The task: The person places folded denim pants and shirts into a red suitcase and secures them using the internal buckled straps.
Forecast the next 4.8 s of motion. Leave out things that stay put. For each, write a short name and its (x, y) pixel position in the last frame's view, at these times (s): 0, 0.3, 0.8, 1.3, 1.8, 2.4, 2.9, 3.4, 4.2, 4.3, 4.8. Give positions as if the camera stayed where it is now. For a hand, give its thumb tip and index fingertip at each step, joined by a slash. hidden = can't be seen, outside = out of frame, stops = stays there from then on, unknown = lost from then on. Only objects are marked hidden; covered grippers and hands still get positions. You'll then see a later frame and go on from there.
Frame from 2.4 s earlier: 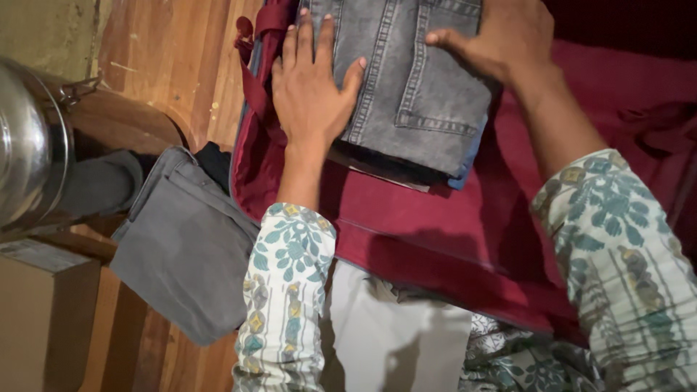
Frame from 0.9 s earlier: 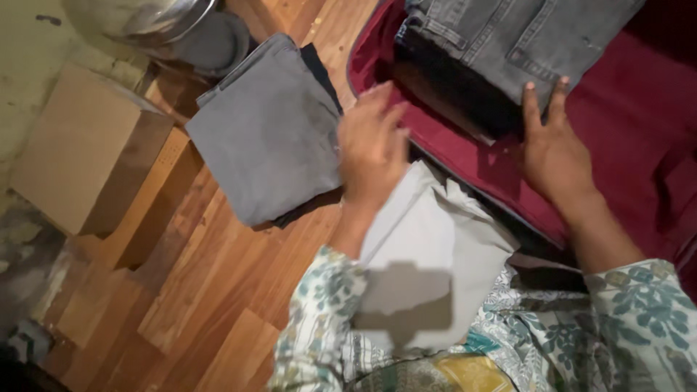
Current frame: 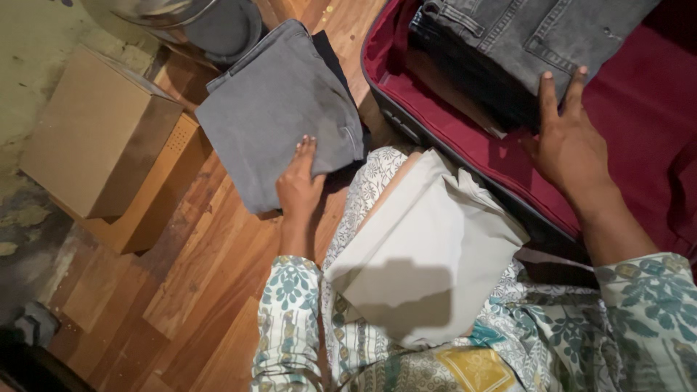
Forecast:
folded plain grey pants: (279, 118) (264, 110) (365, 72) (448, 116) (448, 117) outside outside outside outside stops
left hand: (320, 172)/(311, 138) (284, 143)/(274, 138) (374, 79)/(353, 129) (371, 96)/(344, 77) (366, 111)/(374, 112) outside outside outside outside outside outside
right hand: (524, 142)/(548, 73) (528, 142)/(549, 73) (499, 171)/(507, 119) (523, 133)/(507, 133) (522, 140)/(518, 112) outside outside outside outside outside outside

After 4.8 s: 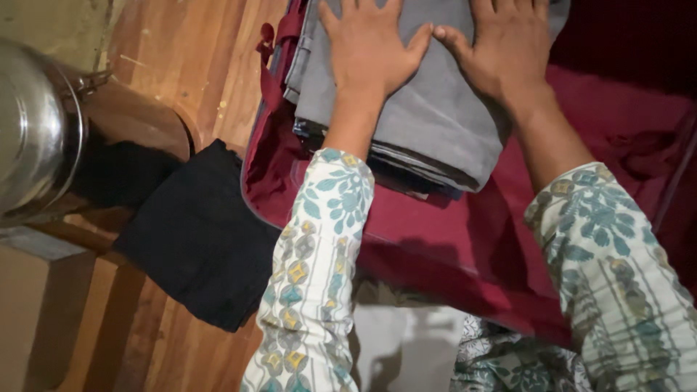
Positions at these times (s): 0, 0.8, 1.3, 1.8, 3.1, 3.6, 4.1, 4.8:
folded black pants: (198, 234) (198, 234) (198, 234) (198, 234) (187, 239) (183, 240) (186, 251) (199, 263)
left hand: (427, 28)/outside (400, 70)/(374, 15) (342, 163)/(332, 115) (348, 219)/(344, 206) (244, 287)/(210, 260) (237, 280)/(218, 268) (259, 298)/(232, 259) (357, 350)/(340, 349)
right hand: (442, 35)/outside (448, 196)/(456, 122) (463, 192)/(453, 133) (465, 190)/(455, 131) (463, 186)/(468, 134) (461, 184)/(469, 134) (462, 186)/(467, 136) (463, 185)/(465, 127)

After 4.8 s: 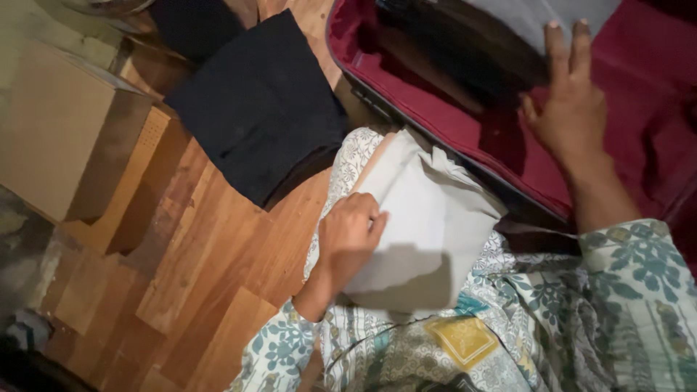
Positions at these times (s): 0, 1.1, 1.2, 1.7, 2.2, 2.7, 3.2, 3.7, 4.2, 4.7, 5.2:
folded off-white garment: (416, 223) (412, 229) (412, 230) (418, 231) (424, 230) (273, 322) (406, 219) (415, 218) (411, 223) (390, 223) (414, 225)
folded peach garment: (376, 158) (376, 158) (376, 158) (376, 158) (376, 158) (376, 158) (376, 158) (376, 158) (376, 158) (376, 158) (407, 165)
left hand: (388, 216)/(373, 213) (378, 207)/(364, 194) (379, 207)/(368, 181) (367, 220)/(390, 185) (376, 220)/(385, 204) (287, 271)/(323, 248) (368, 205)/(373, 194) (380, 217)/(382, 176) (386, 216)/(383, 175) (372, 213)/(371, 174) (382, 209)/(376, 174)
right hand: (526, 101)/(558, 28) (482, 243)/(486, 226) (480, 239)/(480, 226) (504, 218)/(484, 208) (457, 252)/(464, 218) outside/(339, 378) (460, 225)/(461, 198) (457, 243)/(455, 220) (451, 245)/(445, 223) (416, 278)/(423, 271) (461, 250)/(461, 238)

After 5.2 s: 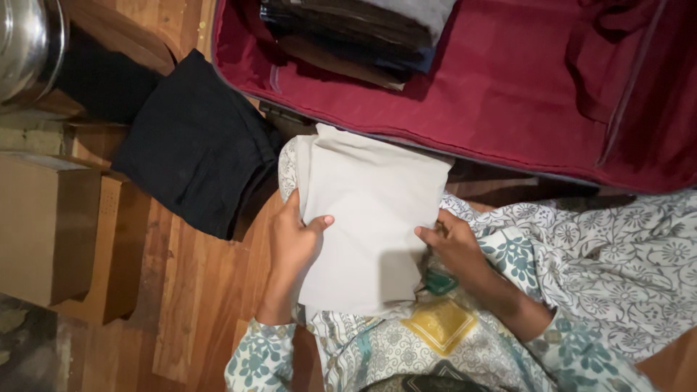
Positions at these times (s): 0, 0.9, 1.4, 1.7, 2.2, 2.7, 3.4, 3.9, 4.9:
folded off-white garment: (368, 220) (350, 224) (342, 145) stops
folded peach garment: (341, 164) (392, 160) (407, 220) stops
left hand: (327, 218)/(310, 188) (314, 217)/(291, 192) (290, 178)/(264, 151) (416, 71)/(409, 43) (462, 104)/(453, 92) (469, 91)/(459, 76) (502, 52)/(490, 41) (504, 51)/(494, 41) (501, 40)/(491, 31)
right hand: (415, 228)/(416, 216) (390, 250)/(402, 199) (410, 217)/(419, 189) (503, 124)/(511, 114) (512, 92)/(528, 84) (510, 89)/(525, 80) (500, 99)/(510, 93) (580, 65)/(605, 49) outside

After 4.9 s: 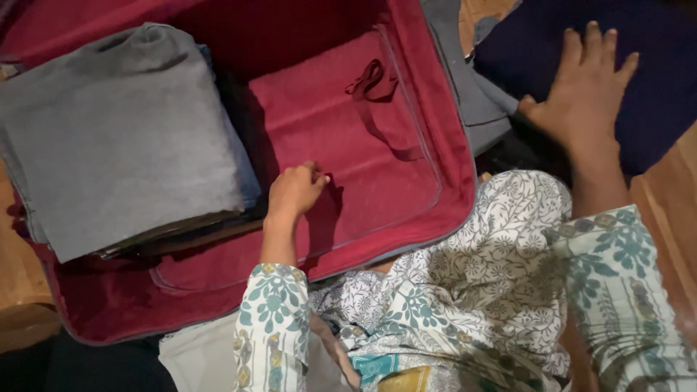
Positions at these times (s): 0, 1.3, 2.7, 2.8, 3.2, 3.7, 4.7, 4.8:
folded navy shirt: (610, 71) hidden (314, 154) (315, 153) (316, 93) (333, 103) (343, 81) (343, 80)
red buckled suitcase strap: (372, 87) (372, 87) (444, 40) (450, 39) (434, 42) (442, 49) (449, 40) (450, 40)
left hand: (326, 177)/(317, 171) (294, 145)/(311, 139) (297, 170)/(274, 168) (298, 163)/(284, 165) (312, 123)/(317, 127) (319, 114)/(305, 125) (340, 110)/(348, 124) (346, 108)/(339, 128)

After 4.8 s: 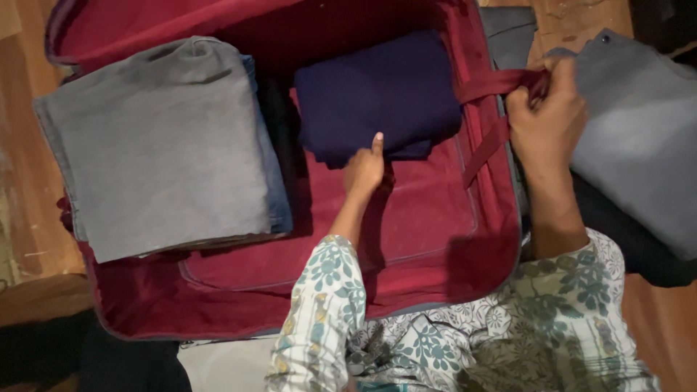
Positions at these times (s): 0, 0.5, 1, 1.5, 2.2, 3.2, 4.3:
red buckled suitcase strap: (510, 83) (504, 79) (504, 79) (503, 78) (492, 66) (518, 120) (518, 120)
folded blue-grey shirt with logo: (640, 147) (640, 147) (640, 147) (640, 147) (640, 147) (640, 147) (690, 165)
left hand: (381, 133)/(370, 151) (417, 132)/(401, 87) (353, 143)/(383, 103) (347, 140)/(372, 104) (365, 166)/(356, 119) (375, 234)/(369, 221) (373, 237)/(367, 227)
right hand: (524, 92)/(537, 76) (531, 96)/(540, 75) (523, 88)/(539, 69) (519, 86)/(539, 73) (508, 70)/(532, 57) (546, 158)/(565, 146) (695, 167)/outside

